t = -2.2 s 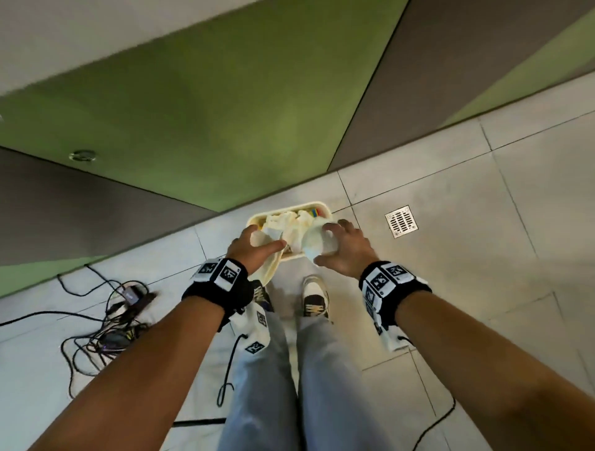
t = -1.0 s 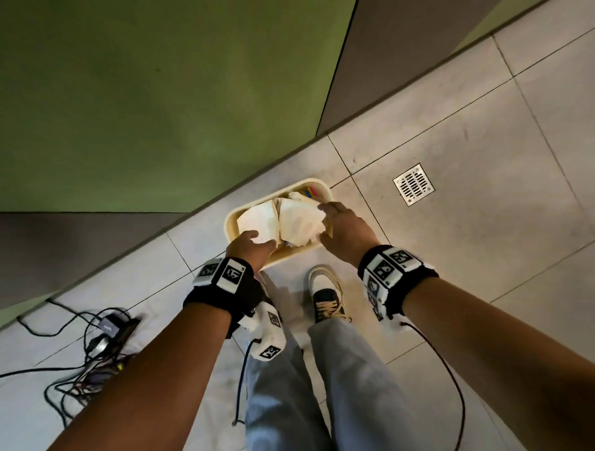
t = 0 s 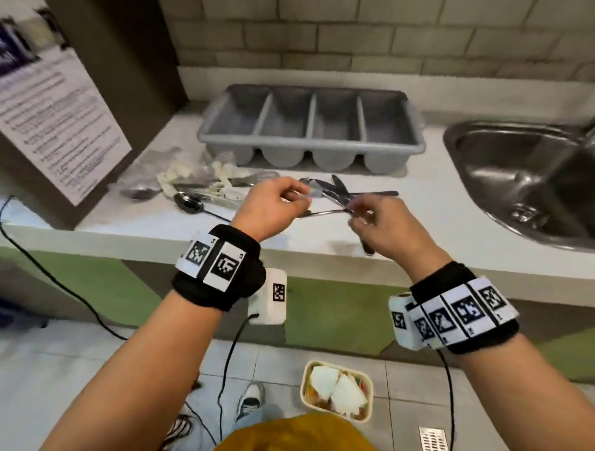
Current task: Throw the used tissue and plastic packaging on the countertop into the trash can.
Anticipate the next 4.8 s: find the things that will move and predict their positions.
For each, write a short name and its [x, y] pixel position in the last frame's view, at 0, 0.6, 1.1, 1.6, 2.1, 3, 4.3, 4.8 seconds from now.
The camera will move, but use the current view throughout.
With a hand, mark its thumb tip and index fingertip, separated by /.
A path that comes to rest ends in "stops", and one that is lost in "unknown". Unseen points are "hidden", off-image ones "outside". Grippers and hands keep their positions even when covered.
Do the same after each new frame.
crumpled clear plastic bag: [223, 169] [223, 169] [251, 181] [240, 175] [236, 181] [230, 169] [362, 221] [366, 352]
torn white tissue with plastic sleeve: [231, 191] [231, 191] [231, 191] [231, 191] [231, 188] [238, 171] [407, 257] [401, 373]
left hand: [299, 196]/[304, 190] [162, 166]/[158, 157] [205, 158]/[205, 150] [174, 151]/[191, 139] [173, 162]/[190, 154] [169, 152]/[187, 145] [320, 221]/[339, 209] [331, 351]/[345, 345]
right hand: [344, 215]/[340, 203] [233, 202]/[235, 187] [249, 186]/[243, 178] [261, 162]/[245, 148] [224, 184]/[232, 179] [240, 164]/[240, 153] [428, 247]/[428, 238] [414, 370]/[413, 363]

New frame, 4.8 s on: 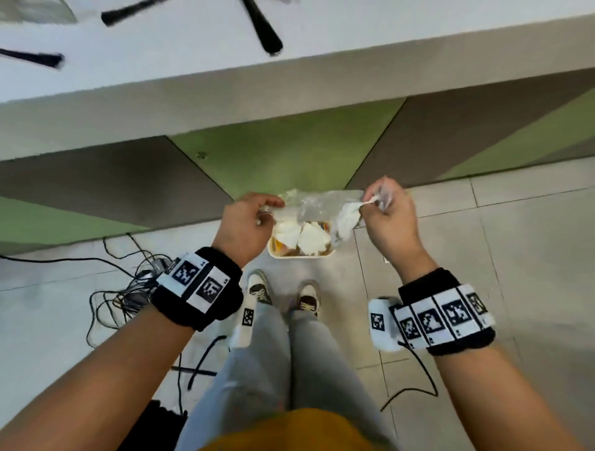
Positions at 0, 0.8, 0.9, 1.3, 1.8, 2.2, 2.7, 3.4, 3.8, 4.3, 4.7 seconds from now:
crumpled clear plastic bag: [311, 205] [309, 225] [310, 224] [308, 228] [305, 229] [308, 229] [308, 229] hidden hidden hidden hidden
torn white tissue with plastic sleeve: [350, 217] [316, 236] [313, 236] [310, 232] [308, 235] [313, 236] [313, 236] [313, 236] [313, 236] hidden hidden
left hand: [265, 216]/[282, 204] [286, 235]/[293, 229] [288, 235]/[294, 229] [297, 240]/[296, 235] [294, 241]/[291, 231] [282, 240]/[279, 233] [296, 227]/[295, 222] [282, 137]/[288, 121] outside outside outside
right hand: [364, 210]/[361, 204] [324, 230]/[322, 229] [321, 231]/[321, 226] [315, 235]/[321, 229] [300, 248]/[303, 234] [301, 247]/[306, 233] [331, 235]/[331, 225] [332, 150]/[328, 134] outside outside outside

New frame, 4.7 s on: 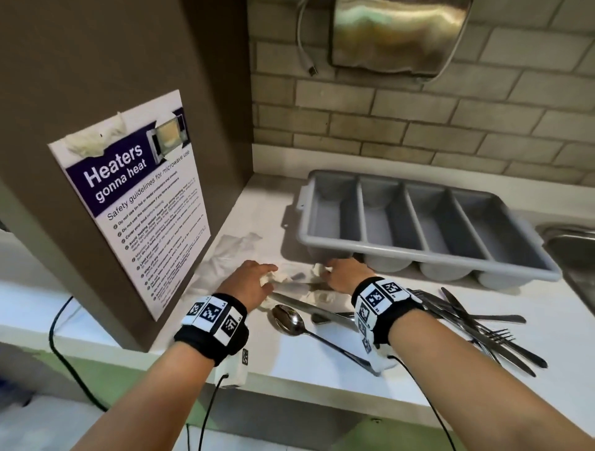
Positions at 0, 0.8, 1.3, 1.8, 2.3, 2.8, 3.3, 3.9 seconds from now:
crumpled tissue with long plastic sleeve: [271, 279] [263, 280] [263, 281] [266, 286] [270, 277] [252, 225] [278, 205] [557, 386]
small tissue wad with clear wrapper: [320, 271] [313, 269] [332, 268] [315, 293] [321, 294] [332, 280] [385, 246] outside
left hand: [272, 284]/[276, 267] [246, 266]/[263, 267] [260, 287]/[264, 269] [257, 284]/[270, 276] [261, 276]/[264, 274] [251, 232]/[247, 224] [294, 219]/[285, 202] [582, 429]/[582, 400]
right hand: [322, 273]/[327, 268] [328, 265]/[322, 265] [346, 263]/[326, 260] [325, 296]/[311, 296] [327, 296]/[325, 297] [345, 280]/[336, 277] [393, 246]/[394, 247] outside

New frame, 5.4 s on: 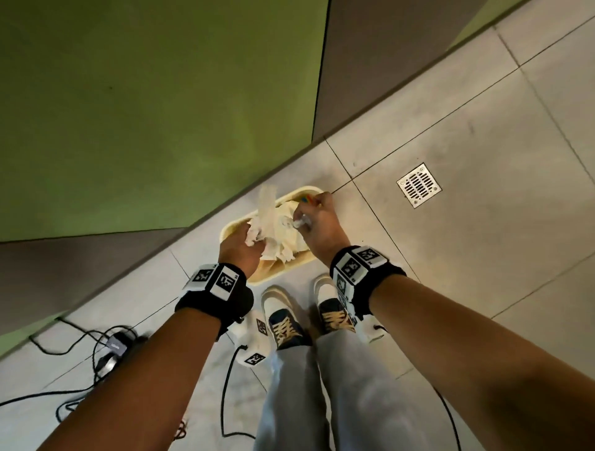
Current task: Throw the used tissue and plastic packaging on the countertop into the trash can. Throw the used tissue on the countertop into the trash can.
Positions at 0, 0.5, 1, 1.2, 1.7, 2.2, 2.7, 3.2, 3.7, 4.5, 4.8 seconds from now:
small tissue wad with clear wrapper: [297, 223] [288, 225] [286, 230] [286, 230] hidden hidden hidden hidden hidden hidden hidden
left hand: [262, 237]/[254, 226] [265, 237]/[254, 231] [270, 244]/[257, 233] [267, 250]/[253, 237] [268, 237]/[269, 228] unknown
right hand: [300, 228]/[293, 222] [294, 223]/[291, 222] [307, 241]/[296, 225] [316, 240]/[306, 219] [343, 248]/[335, 221] unknown

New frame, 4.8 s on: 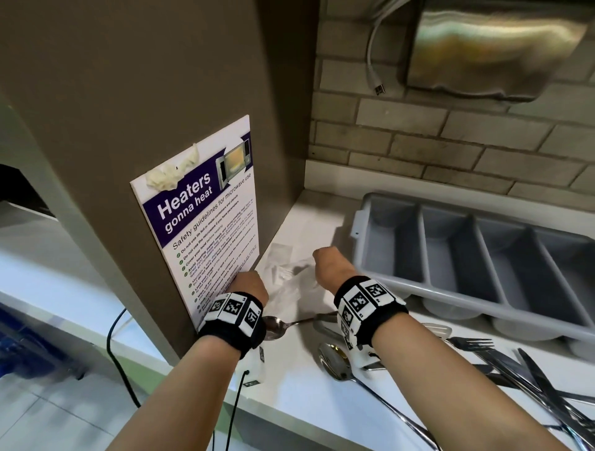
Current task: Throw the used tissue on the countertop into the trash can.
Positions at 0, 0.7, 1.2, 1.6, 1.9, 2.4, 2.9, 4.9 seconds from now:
flat translucent plastic sleeve: [272, 279] [279, 256] [372, 288] outside outside outside outside hidden
narrow translucent plastic sleeve: [299, 282] [315, 275] [441, 359] outside outside outside outside hidden
left hand: [258, 292]/[254, 285] [263, 272]/[266, 263] [361, 283]/[366, 273] outside outside outside outside unknown
right hand: [325, 263]/[318, 262] [351, 260]/[350, 257] [474, 334]/[491, 332] outside outside outside outside unknown

